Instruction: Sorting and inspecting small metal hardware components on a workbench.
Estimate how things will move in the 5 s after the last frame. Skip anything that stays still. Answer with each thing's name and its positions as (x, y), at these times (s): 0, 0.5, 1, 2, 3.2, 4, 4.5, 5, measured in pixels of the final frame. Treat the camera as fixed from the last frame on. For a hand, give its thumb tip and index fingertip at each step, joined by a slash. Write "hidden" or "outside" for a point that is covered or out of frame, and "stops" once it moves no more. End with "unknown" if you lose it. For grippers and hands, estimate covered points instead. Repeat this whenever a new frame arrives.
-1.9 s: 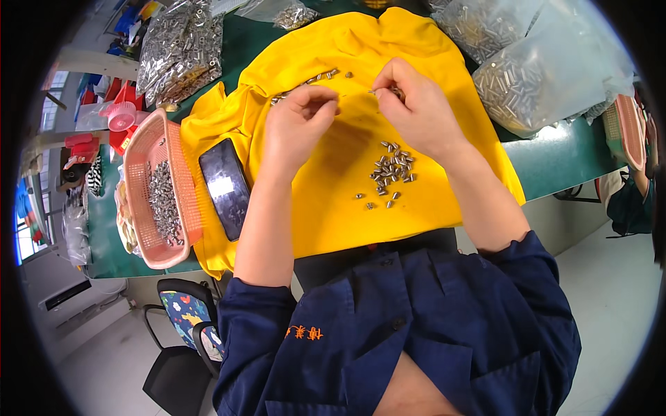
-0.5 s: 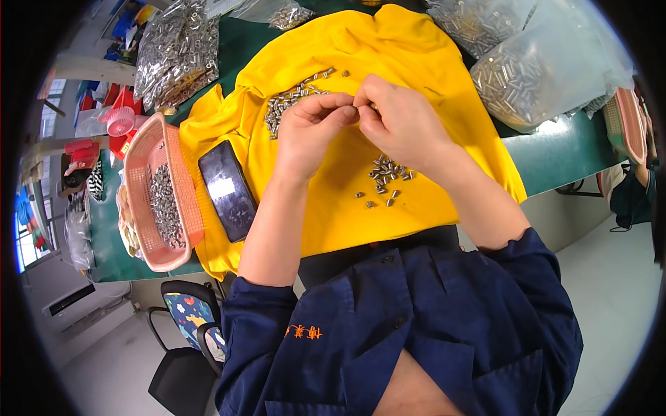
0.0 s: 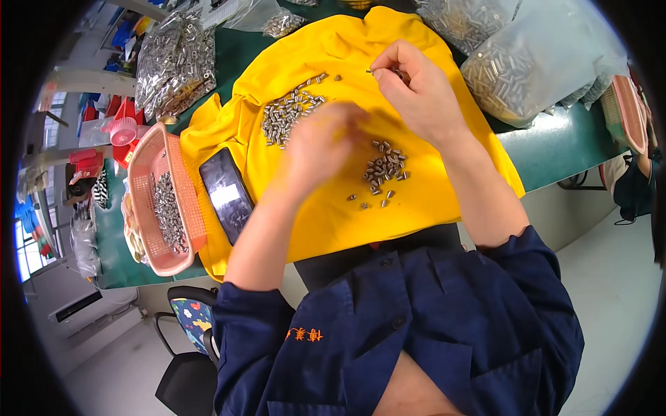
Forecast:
thin metal pin tool: (387, 72) (380, 72) (363, 100) (365, 94) (372, 81) (365, 92) (361, 101) (364, 100)
small metal cap: (337, 78) (340, 91) (342, 106) (338, 105) hidden (363, 155) stops
small metal cap: (323, 76) (323, 76) (323, 76) (323, 76) (323, 76) (328, 92) (332, 105) (338, 111)
left hand: (353, 128)/(357, 118) (331, 80)/(327, 74) (335, 111)/(338, 100) (332, 109)/(335, 99) (334, 119)/(337, 113) (317, 74)/(314, 71) (331, 115)/(331, 102) (336, 117)/(336, 104)
right hand: (379, 75)/(379, 72) (374, 74)/(375, 69) (360, 105)/(360, 100) (361, 97)/(363, 93) (367, 84)/(365, 84) unknown

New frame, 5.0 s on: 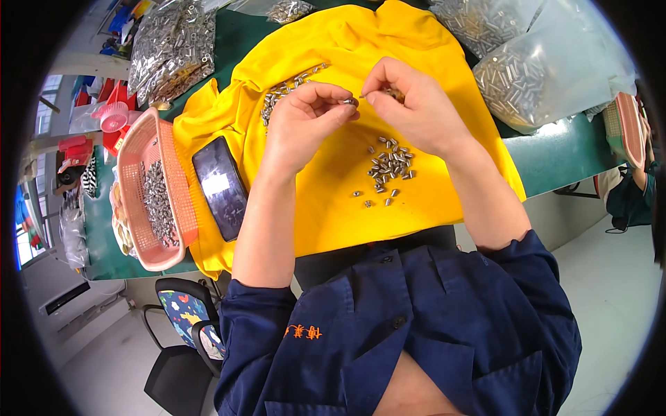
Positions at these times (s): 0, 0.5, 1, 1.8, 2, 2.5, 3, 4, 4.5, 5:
thin metal pin tool: (378, 94) (373, 104) (380, 87) (374, 96) (374, 97) (369, 104) (399, 72) (384, 87) (379, 99) (376, 98)
left hand: (346, 109)/(347, 95) (348, 112)/(349, 102) (334, 105)/(338, 96) (340, 104)/(344, 95) (339, 103)/(343, 94) (346, 109)/(345, 99) (376, 152)/(380, 143) (343, 96)/(347, 85) (351, 102)/(354, 92) (351, 104)/(353, 94)
right hand: (373, 99)/(373, 96) (368, 107)/(369, 101) (373, 88)/(376, 87) (368, 100)/(368, 98) (367, 101)/(367, 99) (364, 105)/(368, 103) (395, 71)/(399, 67) (382, 88)/(381, 84) (374, 100)/(376, 97) (371, 101)/(374, 95)

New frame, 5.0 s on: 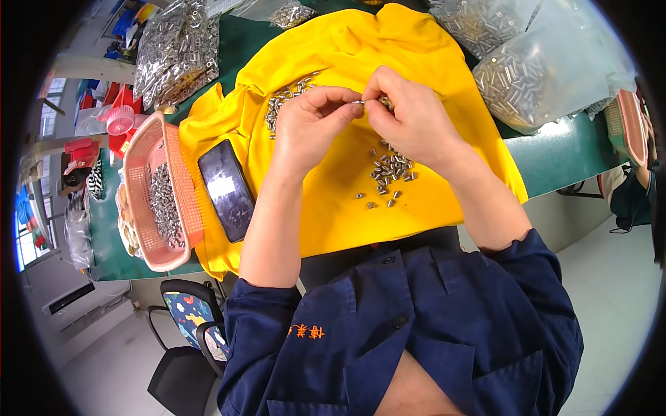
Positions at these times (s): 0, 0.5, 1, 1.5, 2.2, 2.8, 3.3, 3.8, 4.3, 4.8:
thin metal pin tool: (378, 101) (378, 102) (375, 105) (372, 108) (378, 97) (382, 93) (386, 90) (376, 108) (385, 93) (378, 99)
small metal cap: hidden hidden hidden hidden hidden hidden (347, 95) (359, 112) (335, 95) (356, 102)
left hand: (354, 106)/(355, 97) (349, 110)/(353, 99) (353, 110)/(354, 102) (351, 115)/(353, 105) outside (310, 85)/(313, 79) (338, 95)/(340, 89) (353, 115)/(355, 106) (333, 101)/(336, 89) (341, 104)/(347, 94)

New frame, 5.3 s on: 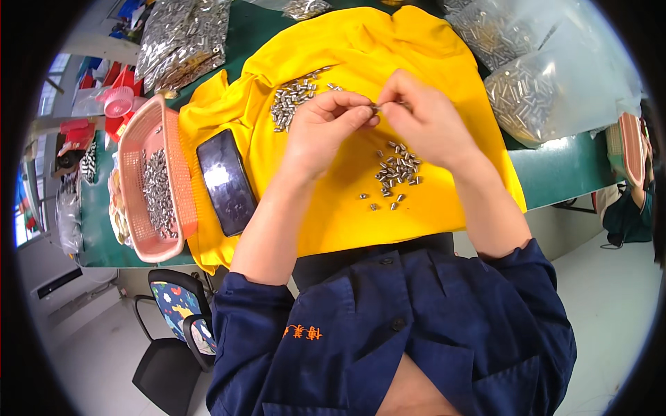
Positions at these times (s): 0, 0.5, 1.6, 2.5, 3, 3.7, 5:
thin metal pin tool: (392, 105) (404, 76) (435, 139) (433, 134) (452, 130) hidden hidden
handful of metal caps: (400, 166) (405, 166) hidden (376, 149) hidden hidden hidden
handful of metal caps: hidden hidden hidden (383, 216) (383, 216) (369, 221) (372, 236)
left hand: (361, 110)/(365, 103) (408, 167)/(410, 150) (418, 196)/(415, 189) (385, 90)/(387, 116) (137, 151)/(140, 155) (382, 222)/(394, 225) (403, 201)/(430, 207)
right hand: (391, 102)/(391, 100) (403, 77)/(402, 73) (431, 140)/(433, 134) (432, 135)/(431, 129) (444, 132)/(442, 129) (394, 171)/(381, 163) (411, 194)/(393, 185)

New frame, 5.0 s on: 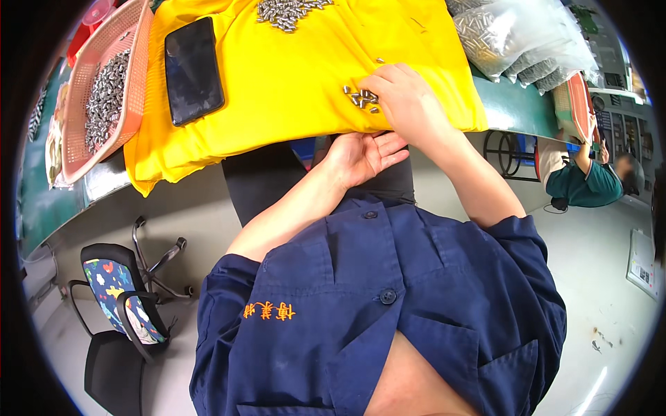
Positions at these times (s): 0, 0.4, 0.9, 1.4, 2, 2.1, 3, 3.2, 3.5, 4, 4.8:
handful of metal caps: (363, 98) (368, 114) (367, 139) (385, 144) (373, 147) (368, 148) (377, 161) (386, 168) (390, 175) (248, 110) hidden
left hand: (369, 115)/(397, 121) (367, 115)/(396, 119) (364, 118)/(388, 119) (380, 121)/(405, 126) (369, 126)/(390, 128) (365, 127)/(388, 130) (381, 142)/(399, 151) (391, 146)/(411, 159) (390, 147)/(409, 158) (245, 74)/(257, 75) (115, 80)/(109, 78)
right hand: (385, 94)/(368, 82) (387, 112)/(372, 104) (382, 166)/(370, 157) (400, 122)/(385, 108) (369, 107)/(350, 95) (364, 107)/(345, 96) (390, 61)/(392, 59) (418, 62)/(422, 57) (417, 83)/(421, 76) (334, 111)/(323, 93) outside

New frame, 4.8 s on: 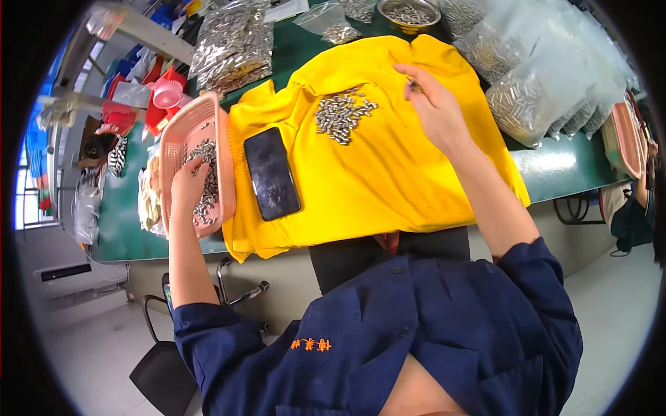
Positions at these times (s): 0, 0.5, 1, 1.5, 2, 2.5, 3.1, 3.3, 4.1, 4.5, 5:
thin metal pin tool: (413, 84) hidden hidden hidden (389, 102) (389, 111) (394, 123) (394, 128) (394, 119) (396, 121) (414, 92)
small metal cap: hidden hidden hidden hidden (338, 143) (370, 123) (379, 127) (382, 131) (371, 121) (381, 124) hidden
left hand: (203, 166)/(197, 160) (308, 97)/(303, 80) (306, 87)/(301, 78) (322, 118)/(322, 108) (336, 149)/(335, 142) (368, 127)/(368, 119) (375, 131)/(375, 120) (379, 134)/(379, 126) (365, 124)/(367, 115) (373, 127)/(375, 118) (383, 153)/(386, 148)
right hand: (412, 96)/(398, 77) (417, 95)/(411, 87) (390, 73)/(395, 71) (412, 62)/(413, 51) (389, 105)/(383, 96) (394, 110)/(392, 109) (395, 126)/(395, 121) (395, 127)/(395, 122) (395, 121)/(395, 118) (394, 124)/(395, 119) (412, 96)/(410, 96)

